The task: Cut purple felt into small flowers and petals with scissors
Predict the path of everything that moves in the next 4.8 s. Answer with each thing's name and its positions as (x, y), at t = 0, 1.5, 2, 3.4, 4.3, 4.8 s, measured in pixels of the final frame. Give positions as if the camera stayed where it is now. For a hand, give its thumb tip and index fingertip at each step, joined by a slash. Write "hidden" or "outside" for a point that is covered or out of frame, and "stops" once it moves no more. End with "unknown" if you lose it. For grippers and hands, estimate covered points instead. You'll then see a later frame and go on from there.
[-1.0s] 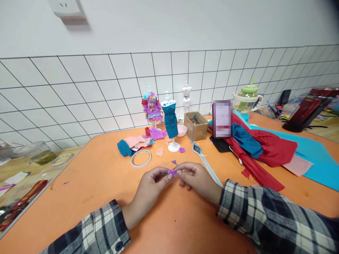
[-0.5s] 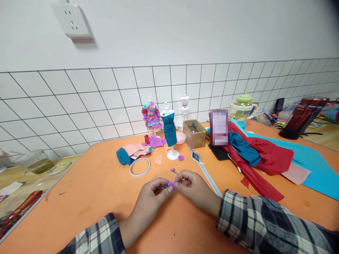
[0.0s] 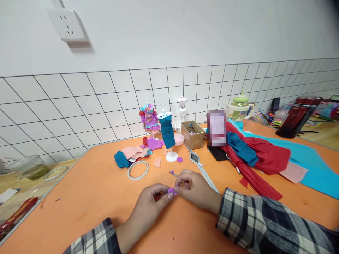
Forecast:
small purple felt flower: (172, 191) (164, 182) (163, 188) stops
left hand: (176, 194)/(174, 196) (159, 185)/(164, 183) (163, 189)/(164, 189) (162, 192)/(164, 181) (164, 187)/(164, 188) (164, 187)/(164, 190)
right hand: (176, 190)/(175, 190) (185, 173)/(185, 174) (197, 132)/(192, 130) (168, 187)/(169, 186) (167, 185)/(169, 185) (165, 186)/(167, 187)

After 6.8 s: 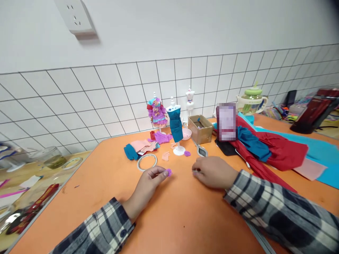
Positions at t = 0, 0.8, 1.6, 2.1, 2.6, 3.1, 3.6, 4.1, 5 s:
small purple felt flower: (169, 172) (167, 168) (166, 169) (173, 174) (174, 174) (174, 175) (173, 176) (173, 179) (174, 183)
small metal scissors: hidden (203, 172) (179, 188) (178, 191) (178, 188) (179, 191) (179, 190) (180, 192) (181, 193)
left hand: (169, 173)/(168, 177) (167, 170)/(167, 174) (165, 170)/(166, 172) (173, 175)/(174, 178) (174, 176)/(175, 179) (175, 176)/(174, 181) (174, 177)/(173, 182) (174, 179)/(172, 184) (176, 183)/(172, 187)
right hand: (194, 173)/(194, 174) (212, 174)/(210, 176) (179, 202)/(181, 191) (176, 206)/(178, 192) (176, 202)/(179, 192) (176, 205)/(179, 192) (178, 204)/(180, 197) (179, 207)/(180, 199) (182, 212)/(184, 204)

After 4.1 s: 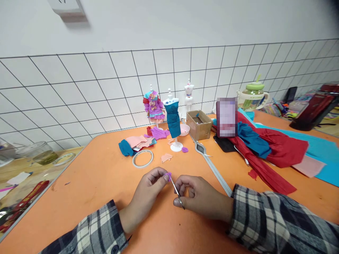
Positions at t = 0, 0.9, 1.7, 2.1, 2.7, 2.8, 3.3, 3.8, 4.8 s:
small purple felt flower: (169, 176) (170, 180) (170, 182) (171, 184) (171, 185) (171, 186) (171, 186) (169, 187) (169, 185)
small metal scissors: (176, 190) (177, 192) (179, 193) (180, 194) (180, 196) (180, 197) (180, 197) (180, 197) (192, 191)
left hand: (170, 176)/(169, 181) (172, 180)/(169, 184) (174, 182)/(170, 187) (175, 183)/(171, 187) (174, 185)/(171, 188) (175, 186)/(171, 190) (174, 187)/(169, 190) (174, 187)/(169, 191) (171, 186)/(169, 189)
right hand: (175, 204)/(177, 196) (178, 210)/(181, 201) (178, 209)/(182, 201) (179, 211)/(183, 202) (179, 214)/(182, 204) (179, 215)/(183, 204) (179, 215)/(184, 205) (180, 219)/(183, 206) (193, 210)/(191, 197)

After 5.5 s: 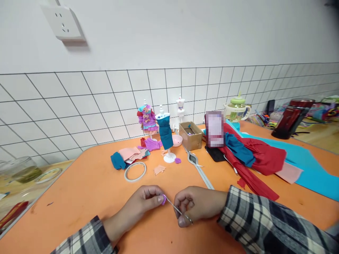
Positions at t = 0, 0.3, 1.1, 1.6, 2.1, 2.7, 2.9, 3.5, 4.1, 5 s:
small purple felt flower: (163, 200) (163, 202) (164, 203) (164, 200) (159, 182) (162, 172) (158, 171) (161, 170) (166, 173) (153, 176)
small metal scissors: (176, 208) (175, 209) (178, 209) (177, 209) (183, 200) (171, 207) (175, 202) (180, 192) (180, 199) (180, 199)
tiny purple felt scrap: hidden hidden (169, 207) (172, 201) (174, 195) (161, 198) (159, 192) (165, 201) hidden hidden
left hand: (167, 200)/(163, 206) (166, 202)/(163, 207) (167, 203)/(164, 208) (166, 199)/(165, 203) (160, 183)/(162, 184) (168, 203)/(162, 172) (167, 196)/(158, 171) (172, 208)/(160, 171) (166, 222)/(165, 175) (149, 179)/(151, 181)
right hand: (181, 235)/(177, 220) (180, 238)/(175, 220) (184, 235)/(178, 218) (180, 236)/(176, 218) (190, 222)/(180, 196) (173, 221)/(174, 212) (178, 221)/(178, 206) (183, 195)/(177, 186) (170, 215)/(160, 217) (191, 135)/(185, 134)

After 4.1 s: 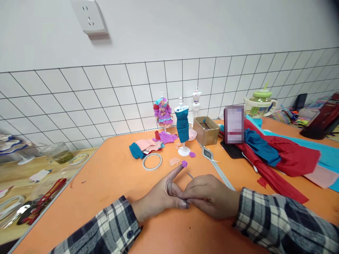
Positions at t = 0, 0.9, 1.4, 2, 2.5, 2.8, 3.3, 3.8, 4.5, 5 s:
small purple felt flower: (184, 164) (172, 165) (176, 169) (179, 170) (174, 169) (173, 169) (176, 170) (176, 173) stops
left hand: (188, 206)/(182, 165) (168, 167)/(170, 169) (173, 170)/(174, 175) (177, 169)/(178, 168) (171, 167)/(173, 164) (176, 170)/(176, 169) (177, 172)/(178, 172) (178, 173)/(177, 177) (177, 171)/(177, 173) (177, 169)/(176, 174)
right hand: (190, 200)/(181, 201) (210, 128)/(203, 127) (178, 168)/(179, 168) (178, 170)/(179, 171) (177, 168)/(178, 170) (176, 167)/(178, 169) (177, 169)/(178, 170) (177, 171)/(180, 173) (177, 171)/(179, 173) (177, 170)/(178, 171)

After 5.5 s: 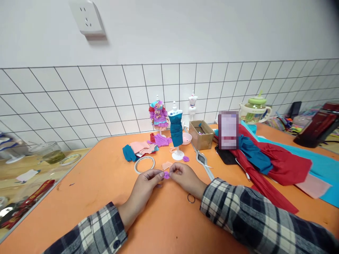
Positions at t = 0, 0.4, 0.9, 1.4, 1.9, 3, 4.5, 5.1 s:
small purple felt flower: (166, 176) (166, 175) (167, 173) (185, 159) (185, 159) (186, 158) hidden hidden
small metal scissors: (191, 197) (191, 197) (191, 197) (191, 197) (191, 197) (192, 188) hidden hidden
large purple felt sheet: (162, 140) (162, 140) (162, 140) (162, 140) (162, 140) (159, 134) (167, 204) (169, 193)
left hand: (166, 174)/(167, 177) (166, 173)/(167, 175) (167, 174)/(167, 176) (165, 174)/(167, 174) (142, 173)/(147, 172) (154, 131)/(153, 134) (168, 197)/(170, 181) (164, 199)/(167, 190)
right hand: (169, 174)/(170, 175) (168, 174)/(168, 175) (169, 173)/(169, 174) (187, 160)/(187, 163) (191, 159)/(190, 161) (207, 194)/(198, 194) (174, 165)/(174, 171) (170, 170)/(168, 169)

